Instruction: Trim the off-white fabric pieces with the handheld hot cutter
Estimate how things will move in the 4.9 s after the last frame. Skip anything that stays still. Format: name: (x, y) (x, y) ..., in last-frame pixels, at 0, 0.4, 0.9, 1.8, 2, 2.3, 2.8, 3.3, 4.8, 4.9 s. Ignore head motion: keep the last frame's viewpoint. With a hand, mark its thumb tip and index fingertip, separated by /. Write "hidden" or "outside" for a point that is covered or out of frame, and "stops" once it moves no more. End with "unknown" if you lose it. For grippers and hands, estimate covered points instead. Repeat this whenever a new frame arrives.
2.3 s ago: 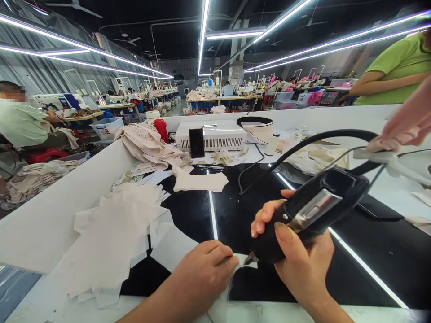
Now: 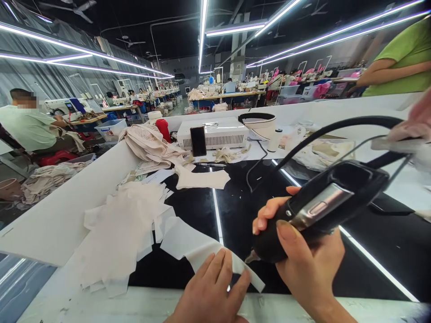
black handheld hot cutter: (318, 208) (309, 208) (296, 204) (296, 208) (296, 207) (296, 209) (331, 200) (328, 216) (335, 220) (336, 218)
off-white fabric piece: (205, 251) (208, 253) (208, 251) (205, 256) (204, 257) (207, 260) (205, 247) (207, 247) (204, 242) (204, 242)
left hand: outside/(247, 268) outside/(248, 274) outside/(249, 274) outside/(244, 281) outside/(244, 283) outside/(249, 284) (203, 280)/(225, 268) (218, 270)/(230, 267) (238, 273)/(247, 268) (238, 273)/(247, 269)
right hand: (276, 214)/(289, 194) (267, 214)/(281, 196) (257, 210)/(271, 192) (252, 213)/(268, 195) (254, 215)/(269, 194) (251, 216)/(266, 196) (281, 206)/(296, 186) (285, 227)/(292, 204) (290, 230)/(295, 204) (286, 228)/(294, 203)

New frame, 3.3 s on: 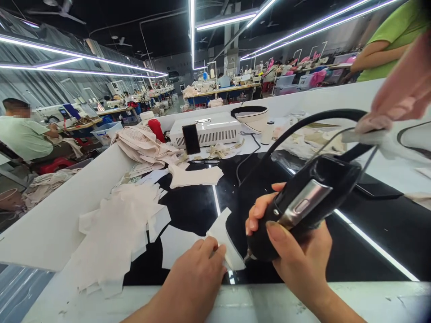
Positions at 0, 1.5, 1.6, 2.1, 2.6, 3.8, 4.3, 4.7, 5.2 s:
black handheld hot cutter: (304, 205) (308, 208) (310, 206) (306, 194) (298, 195) (295, 199) (297, 193) (283, 191) (279, 189)
off-white fabric piece: (202, 242) (199, 238) (198, 238) (198, 238) (200, 239) (217, 258) (216, 257) (219, 258) (220, 260)
left hand: (213, 264)/(225, 260) (232, 265)/(240, 260) (231, 265)/(240, 261) (226, 263)/(238, 263) (231, 264)/(243, 265) (241, 292)/(238, 264) (234, 286)/(236, 267) (234, 285)/(236, 266) (242, 306)/(240, 265)
right hand: (264, 218)/(274, 195) (267, 220)/(276, 195) (264, 219)/(275, 194) (264, 206)/(274, 185) (259, 204)/(269, 184) (257, 215)/(266, 189) (257, 208)/(267, 185) (246, 200)/(258, 183) (243, 197)/(256, 181)

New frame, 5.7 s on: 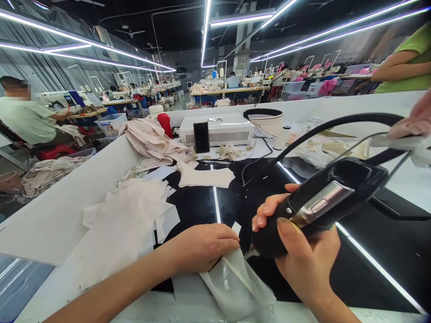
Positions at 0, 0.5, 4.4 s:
black handheld hot cutter: (318, 205) (321, 206) (344, 166)
off-white fabric piece: (226, 278) (225, 278) (218, 229)
left hand: (226, 250)/(241, 251) (217, 250)/(238, 259) (209, 200)/(208, 215)
right hand: (274, 213)/(287, 192) (273, 212)/(286, 193) (208, 209)/(209, 211)

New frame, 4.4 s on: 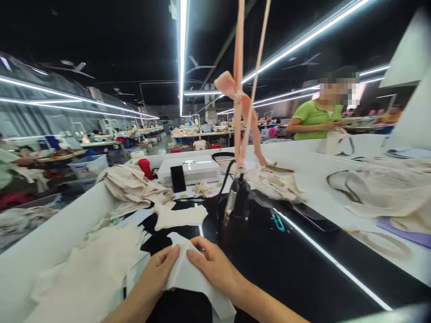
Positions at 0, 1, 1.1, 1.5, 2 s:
off-white fabric piece: (190, 271) (181, 220) stops
off-white fabric piece: (94, 269) (94, 269) (94, 269) (94, 269) (74, 311)
left hand: (184, 241)/(186, 260) (169, 214)/(165, 216) (168, 215)/(164, 217) (127, 240)/(120, 246) (118, 262)/(113, 261)
right hand: (181, 251)/(185, 254) (196, 207)/(199, 204) (196, 209)/(198, 205) (192, 228)/(189, 226) (184, 247)/(181, 249)

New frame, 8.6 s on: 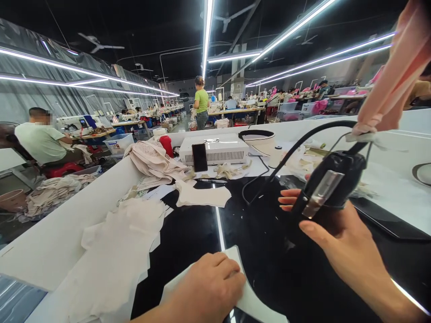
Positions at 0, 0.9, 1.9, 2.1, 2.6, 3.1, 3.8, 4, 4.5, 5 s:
black handheld hot cutter: (327, 190) (269, 192) (267, 195) (269, 195) (274, 191) (267, 195) (263, 195) (260, 196) (258, 198) (282, 192)
off-white fabric piece: (219, 287) (207, 290) (204, 289) (204, 290) (205, 291) (205, 292) (204, 290) (203, 290) (204, 292) (210, 276)
left hand: (237, 283)/(239, 286) (245, 275)/(246, 275) (243, 278)/(244, 268) (244, 280)/(242, 268) (244, 285)/(240, 267) (244, 284)/(241, 267) (241, 274)/(240, 266) (241, 276)/(240, 264) (242, 280)/(239, 267) (229, 258)/(229, 249)
right hand: (286, 212)/(293, 196) (248, 200)/(252, 185) (246, 205)/(252, 190) (245, 204)/(252, 189) (251, 202)/(256, 186) (244, 203)/(252, 191) (240, 203)/(247, 191) (238, 204)/(244, 190) (235, 205)/(242, 193) (248, 203)/(259, 192)

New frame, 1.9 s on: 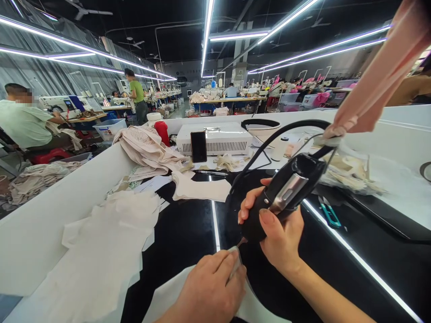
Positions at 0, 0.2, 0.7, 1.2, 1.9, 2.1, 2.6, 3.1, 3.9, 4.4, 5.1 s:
black handheld hot cutter: (284, 195) (285, 194) (294, 189) (284, 194) (278, 194) (275, 195) (272, 197) (308, 193) (355, 228) stops
off-white fabric piece: (202, 289) (202, 289) (202, 288) (202, 289) (201, 289) (201, 289) (201, 290) (208, 275) (190, 274) stops
left hand: (244, 277)/(244, 267) (244, 279)/(242, 266) (243, 283)/(240, 263) (243, 282)/(240, 264) (241, 274)/(240, 264) (241, 275)/(240, 262) (242, 278)/(239, 263) (229, 256)/(228, 246) (264, 311)/(251, 278) (265, 314)/(251, 280) (262, 312)/(251, 277)
right hand: (257, 205)/(263, 187) (256, 204)/(263, 186) (265, 203)/(268, 182) (255, 203)/(262, 187) (250, 202)/(256, 187) (248, 205)/(253, 187) (243, 205)/(251, 190) (263, 204)/(274, 190) (305, 235)/(310, 212) stops

